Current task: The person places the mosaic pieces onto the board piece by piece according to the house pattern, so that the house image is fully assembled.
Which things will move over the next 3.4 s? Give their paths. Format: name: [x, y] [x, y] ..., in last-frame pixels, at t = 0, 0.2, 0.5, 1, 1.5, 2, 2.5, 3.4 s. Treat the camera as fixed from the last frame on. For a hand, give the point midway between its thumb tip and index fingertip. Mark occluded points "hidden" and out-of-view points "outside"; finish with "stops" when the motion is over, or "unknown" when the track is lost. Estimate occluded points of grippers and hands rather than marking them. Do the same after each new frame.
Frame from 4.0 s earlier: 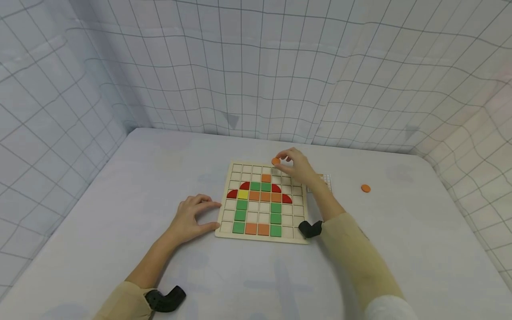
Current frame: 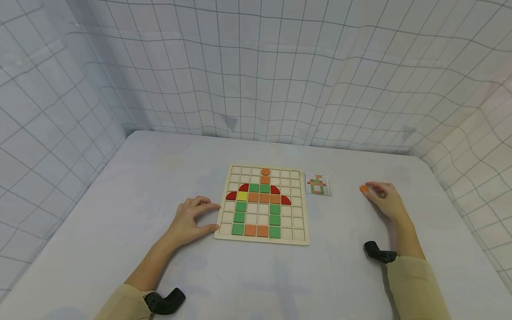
round orange mosaic piece: [364, 188] [364, 189] [364, 189] [358, 176] [329, 164] [298, 161] [280, 165] [275, 172]
right hand: [357, 188] [357, 189] [357, 189] [351, 176] [321, 164] [291, 163] [273, 166] [267, 173]

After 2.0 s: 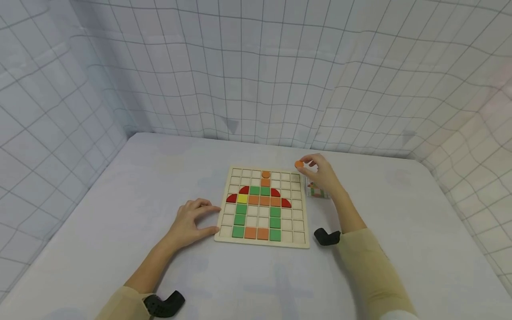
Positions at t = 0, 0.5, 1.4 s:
round orange mosaic piece: [298, 164] [281, 167] [276, 175]
right hand: [292, 165] [273, 169] [267, 175]

